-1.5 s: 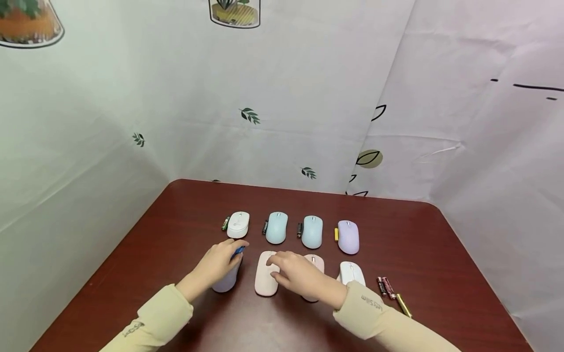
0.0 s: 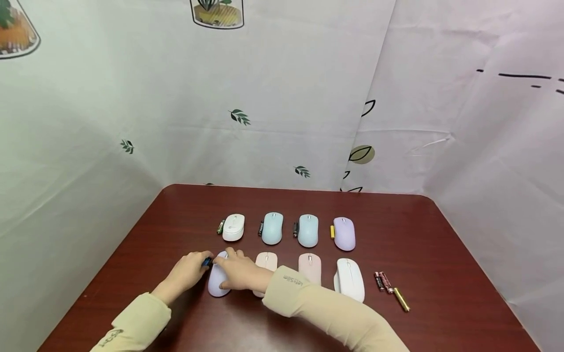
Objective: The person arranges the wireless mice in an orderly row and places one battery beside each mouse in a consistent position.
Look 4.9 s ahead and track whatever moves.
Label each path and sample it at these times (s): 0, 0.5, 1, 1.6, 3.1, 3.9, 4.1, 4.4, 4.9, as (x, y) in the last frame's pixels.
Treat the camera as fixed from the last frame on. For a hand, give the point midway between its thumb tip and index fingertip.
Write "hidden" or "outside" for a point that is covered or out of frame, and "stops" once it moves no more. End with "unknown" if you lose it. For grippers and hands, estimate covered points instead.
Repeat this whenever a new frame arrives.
left hand: (203, 267) (204, 269) (205, 267) (204, 271) (213, 257) (244, 261) (255, 262) (273, 266) (307, 268)
right hand: (210, 278) (209, 279) (210, 279) (210, 280) (245, 259) (303, 236) (318, 235) (337, 231) (359, 231)

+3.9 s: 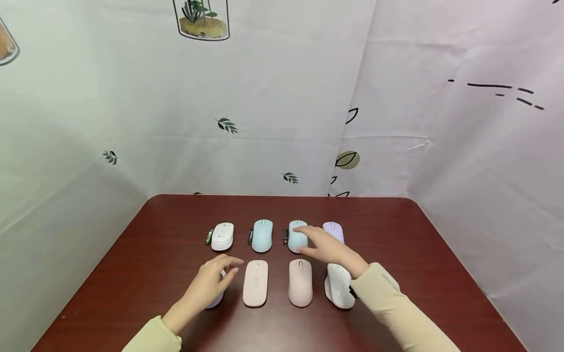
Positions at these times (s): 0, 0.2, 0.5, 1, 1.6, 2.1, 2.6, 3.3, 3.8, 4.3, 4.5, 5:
left hand: (234, 270) (246, 270) (264, 274) (298, 274) (322, 285) (344, 282) (368, 287) (378, 292) (374, 291) (373, 292) (374, 288) (367, 292)
right hand: (293, 242) (308, 240) (326, 235) (348, 235) (370, 234) (372, 239) (373, 236) (374, 230) (375, 232) (374, 232) (372, 231) (360, 230)

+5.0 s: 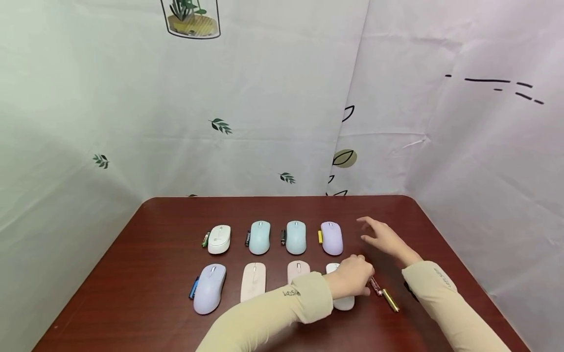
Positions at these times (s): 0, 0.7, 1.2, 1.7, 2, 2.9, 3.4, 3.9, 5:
black battery: hidden (347, 288) (316, 295) (284, 292) (258, 283) (232, 278) (237, 281) hidden hidden
left hand: (367, 293) (345, 301) (317, 309) (280, 302) (257, 289) (230, 286) (233, 286) (241, 285) (238, 280)
right hand: (359, 230) (338, 235) (319, 245) (295, 259) (278, 270) (249, 292) (245, 293) (245, 293) (246, 288)

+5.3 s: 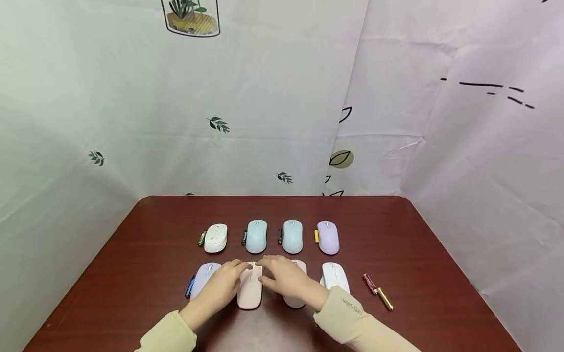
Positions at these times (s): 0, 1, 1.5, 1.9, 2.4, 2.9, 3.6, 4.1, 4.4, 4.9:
left hand: (238, 276) (281, 274) (312, 275) (329, 280) (352, 282) (357, 282) (371, 279) (370, 288) (375, 293) (380, 298)
right hand: (252, 274) (304, 238) (331, 230) (342, 232) (362, 230) (372, 234) (383, 236) stops

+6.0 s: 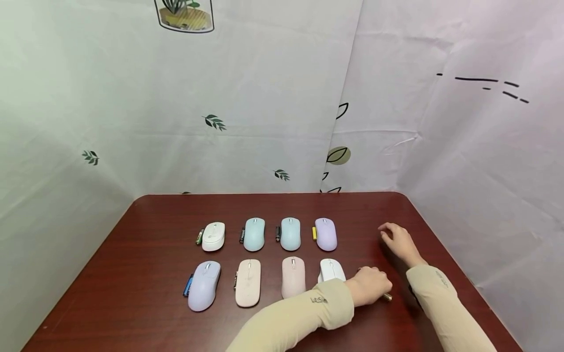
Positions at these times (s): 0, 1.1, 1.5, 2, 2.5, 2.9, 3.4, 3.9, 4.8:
gold battery: (384, 294) hidden hidden (295, 246) (284, 253) (282, 255) (279, 259) (279, 268) (279, 275)
left hand: (380, 297) (344, 268) (320, 253) (297, 254) (284, 259) (280, 262) (273, 268) (275, 276) (276, 279)
right hand: (380, 233) (363, 231) (345, 231) (321, 238) (296, 265) (286, 278) stops

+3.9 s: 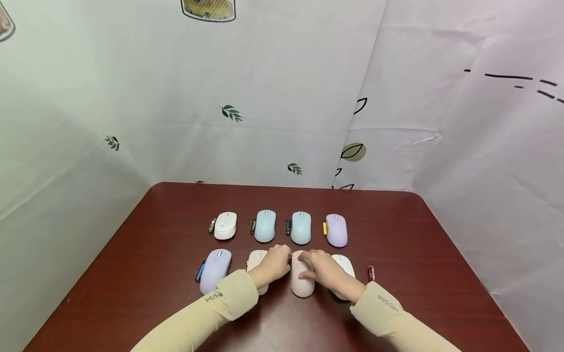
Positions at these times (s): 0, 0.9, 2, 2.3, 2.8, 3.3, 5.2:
left hand: (284, 268) (285, 271) (293, 279) (313, 285) (332, 291) (360, 297) (380, 294)
right hand: (295, 271) (296, 271) (315, 253) (336, 243) (364, 240) (375, 240) (383, 245)

